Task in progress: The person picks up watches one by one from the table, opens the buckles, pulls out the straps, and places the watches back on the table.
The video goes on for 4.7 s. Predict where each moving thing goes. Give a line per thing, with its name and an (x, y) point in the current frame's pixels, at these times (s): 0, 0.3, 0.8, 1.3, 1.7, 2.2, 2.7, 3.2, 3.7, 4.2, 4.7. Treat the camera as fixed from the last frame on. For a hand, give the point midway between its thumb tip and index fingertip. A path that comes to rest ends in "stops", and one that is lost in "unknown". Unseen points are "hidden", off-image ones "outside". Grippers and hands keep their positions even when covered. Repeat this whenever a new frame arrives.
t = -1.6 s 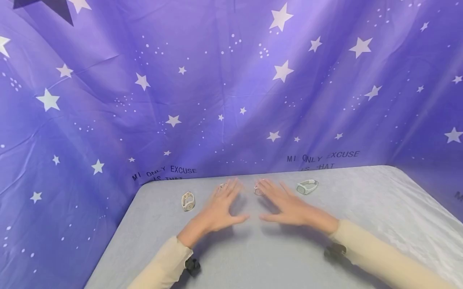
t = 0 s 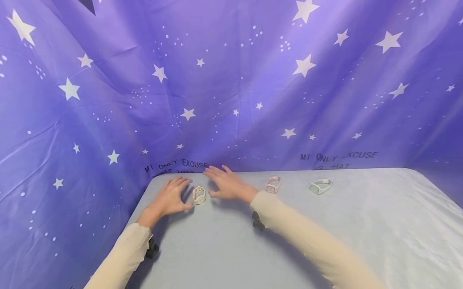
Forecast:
cream-colored watch: (199, 195) (199, 195) (199, 195) (199, 194) (199, 194) (199, 193) (199, 185) (217, 172) (251, 166) (275, 177) (278, 188)
left hand: (194, 193) (196, 194) (197, 196) (198, 197) (198, 197) (197, 198) (197, 188) (215, 177) (247, 171) (271, 182) (274, 194)
right hand: (209, 183) (208, 187) (206, 192) (206, 193) (206, 193) (206, 193) (206, 184) (225, 171) (259, 166) (284, 180) (285, 190)

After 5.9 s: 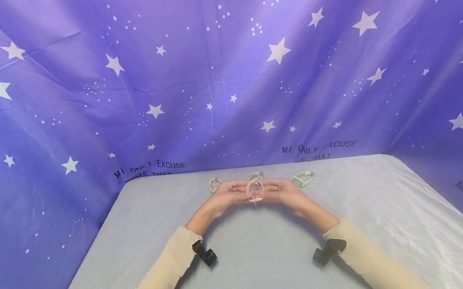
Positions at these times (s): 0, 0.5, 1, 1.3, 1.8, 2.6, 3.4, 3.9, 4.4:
cream-colored watch: (255, 191) (256, 193) (256, 193) (255, 197) (257, 201) stops
left hand: (255, 192) (254, 195) (253, 195) (254, 197) (257, 200) stops
right hand: (263, 190) (263, 195) (265, 195) (263, 194) stops

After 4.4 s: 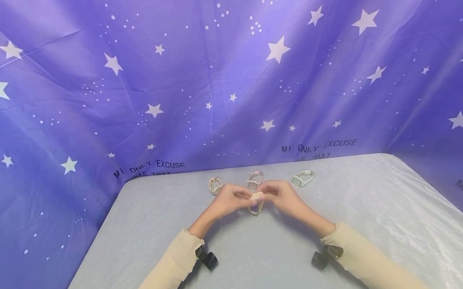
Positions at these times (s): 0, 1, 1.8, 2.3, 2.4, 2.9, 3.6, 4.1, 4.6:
right hand: (261, 197) (260, 193) (260, 193) (265, 187) (265, 187) (266, 185) (261, 188) (261, 188) (265, 182)

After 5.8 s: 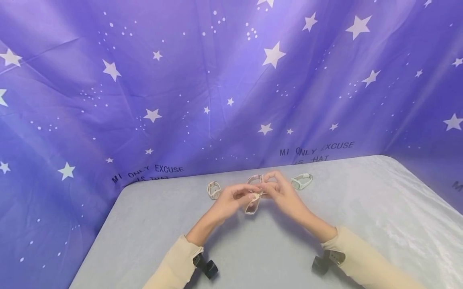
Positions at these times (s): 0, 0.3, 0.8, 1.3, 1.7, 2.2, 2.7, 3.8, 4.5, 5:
left hand: (260, 195) (260, 196) (260, 194) (257, 194) (255, 193) stops
right hand: (266, 185) (266, 185) (265, 186) (264, 186) (265, 186) (264, 185) (257, 189) (257, 196) stops

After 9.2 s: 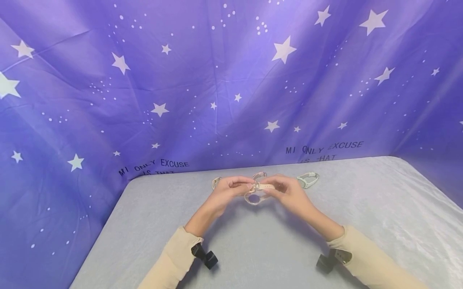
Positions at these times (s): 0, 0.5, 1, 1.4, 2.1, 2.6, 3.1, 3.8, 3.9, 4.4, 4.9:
cream-colored watch: (255, 194) (256, 193) (255, 193) (256, 194) (256, 193) (255, 190) (252, 188) (232, 172) (227, 171) (202, 172) (193, 184)
left hand: (256, 186) (254, 183) (253, 182) (254, 183) (251, 182) (249, 177) (244, 173) (219, 156) (212, 151) (185, 154) (178, 170)
right hand: (266, 188) (269, 186) (270, 183) (272, 181) (273, 180) (273, 177) (272, 175) (258, 146) (252, 141) (224, 141) (209, 155)

